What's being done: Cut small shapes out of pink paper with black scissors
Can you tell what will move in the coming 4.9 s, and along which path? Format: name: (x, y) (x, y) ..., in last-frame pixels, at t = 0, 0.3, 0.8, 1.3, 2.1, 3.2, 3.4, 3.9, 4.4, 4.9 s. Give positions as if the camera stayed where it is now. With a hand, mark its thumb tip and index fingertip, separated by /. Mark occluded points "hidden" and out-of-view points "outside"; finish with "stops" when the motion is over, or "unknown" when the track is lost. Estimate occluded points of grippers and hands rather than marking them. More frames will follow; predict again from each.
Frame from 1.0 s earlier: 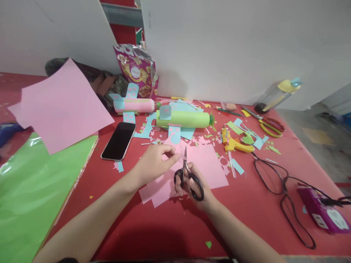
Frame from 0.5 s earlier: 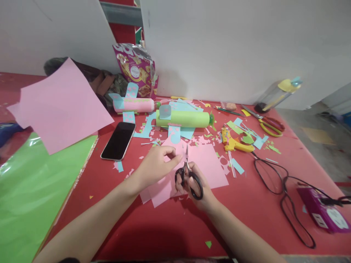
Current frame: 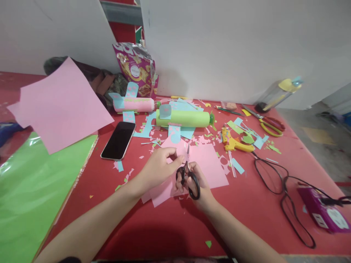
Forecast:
black scissors: (186, 171) (186, 171) (186, 171) (187, 171) (185, 172) (181, 175) (180, 176) (181, 175) (186, 173) (186, 174)
small pink paper piece: (186, 156) (186, 156) (185, 154) (185, 153) (181, 151) (174, 153) (173, 154) (175, 151) (181, 149) (183, 152)
left hand: (181, 157)/(175, 166) (182, 157)/(175, 166) (179, 156)/(173, 164) (180, 154)/(175, 163) (178, 152)/(172, 160) (171, 154)/(163, 163) (170, 154)/(162, 162) (172, 148)/(166, 156) (179, 152)/(174, 159) (180, 154)/(174, 163)
right hand: (189, 177)/(189, 174) (189, 177)/(188, 173) (186, 177)/(188, 174) (188, 178)/(188, 174) (186, 180)/(188, 175) (179, 182)/(184, 177) (178, 183)/(184, 178) (181, 182)/(186, 177) (185, 177)/(189, 175) (186, 180)/(188, 176)

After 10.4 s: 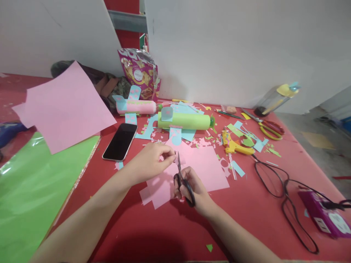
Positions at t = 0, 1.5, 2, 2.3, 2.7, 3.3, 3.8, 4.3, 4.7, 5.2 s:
black scissors: (182, 179) (187, 174) stops
small pink paper piece: (178, 157) (182, 159) (182, 158) (183, 157) (182, 157) (186, 160) stops
left hand: (176, 156)/(175, 164) (181, 159)/(177, 171) (181, 157)/(176, 170) (179, 158)/(174, 170) (176, 161)/(170, 169) (182, 159)/(179, 171) (182, 160)/(176, 171) (176, 161)/(172, 168) (178, 162)/(173, 171) (177, 161)/(175, 171)
right hand: (182, 185)/(184, 180) (190, 180)/(188, 178) (189, 181)/(189, 178) (190, 181)/(188, 177) (189, 182)/(187, 179) (191, 179)/(188, 178) (190, 179)/(187, 177) (188, 182)/(188, 178) stops

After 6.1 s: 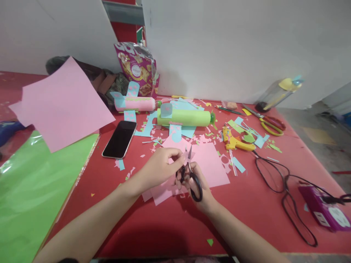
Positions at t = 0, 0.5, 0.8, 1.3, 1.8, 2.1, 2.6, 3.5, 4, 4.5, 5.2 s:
small pink paper piece: (188, 155) (186, 155) (184, 154) (186, 154) (185, 155) (182, 155) (181, 152) (181, 153) (180, 150) (181, 153) (177, 154)
left hand: (186, 155)/(178, 167) (182, 155)/(178, 165) (179, 153)/(177, 162) (184, 153)/(181, 164) (183, 156)/(180, 165) (181, 156)/(179, 163) (179, 153)/(177, 159) (179, 156)/(177, 161) (179, 153)/(176, 159) (180, 155)/(178, 161) (176, 155)/(173, 162)
right hand: (190, 177)/(188, 174) (190, 179)/(189, 176) (188, 180)/(188, 176) (188, 179)/(189, 176) (188, 180)/(189, 176) (187, 180)/(189, 177) (187, 180)/(189, 178) (186, 181)/(188, 179) (186, 181)/(188, 178) (187, 181)/(186, 177) (184, 183)/(186, 180)

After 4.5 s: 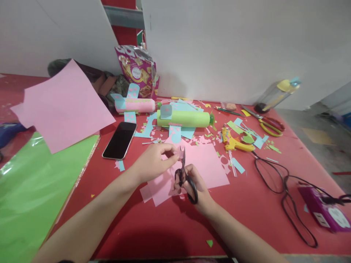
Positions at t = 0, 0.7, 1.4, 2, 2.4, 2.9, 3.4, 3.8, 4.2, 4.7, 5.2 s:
black scissors: (184, 174) (182, 175) (180, 177) (181, 178) (182, 176) (185, 174) (183, 175) (181, 178) (179, 180) stops
small pink paper piece: (180, 153) (176, 154) (173, 156) (173, 155) (176, 153) (181, 154) (180, 154) (176, 155) (173, 158) (173, 155) (173, 155)
left hand: (179, 155)/(178, 161) (175, 156)/(172, 163) (174, 159)/(169, 167) (175, 157)/(167, 164) (176, 152)/(171, 160) (178, 154)/(176, 161) (178, 154)/(174, 162) (175, 156)/(171, 164) (173, 158)/(168, 165) (172, 154)/(169, 161) (173, 155)/(169, 162)
right hand: (186, 182)/(185, 178) (183, 183)/(185, 180) (181, 185)/(184, 181) (181, 185)/(185, 181) (183, 184)/(186, 180) (186, 182)/(185, 177) (185, 183)/(185, 179) (183, 185)/(184, 181) (180, 188)/(183, 182) stops

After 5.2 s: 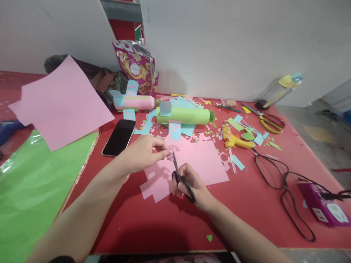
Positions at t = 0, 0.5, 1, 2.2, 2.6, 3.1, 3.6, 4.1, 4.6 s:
black scissors: (179, 176) (180, 175) (184, 171) stops
small pink paper piece: (172, 151) (175, 150) (178, 152) (181, 153) (184, 152) (184, 153) (183, 153) (182, 152) (181, 151)
left hand: (173, 152)/(168, 158) (174, 151)/(170, 158) (176, 154)/(173, 159) (181, 155)/(177, 162) (183, 154)/(178, 163) (183, 154)/(178, 163) (182, 156)/(179, 164) (179, 154)/(177, 162) (178, 151)/(177, 159)
right hand: (178, 182)/(183, 178) (180, 181)/(183, 176) (187, 179)/(185, 174) (190, 176)/(187, 173) (189, 174)/(189, 172) (188, 175)/(188, 172) (187, 176)/(187, 172) stops

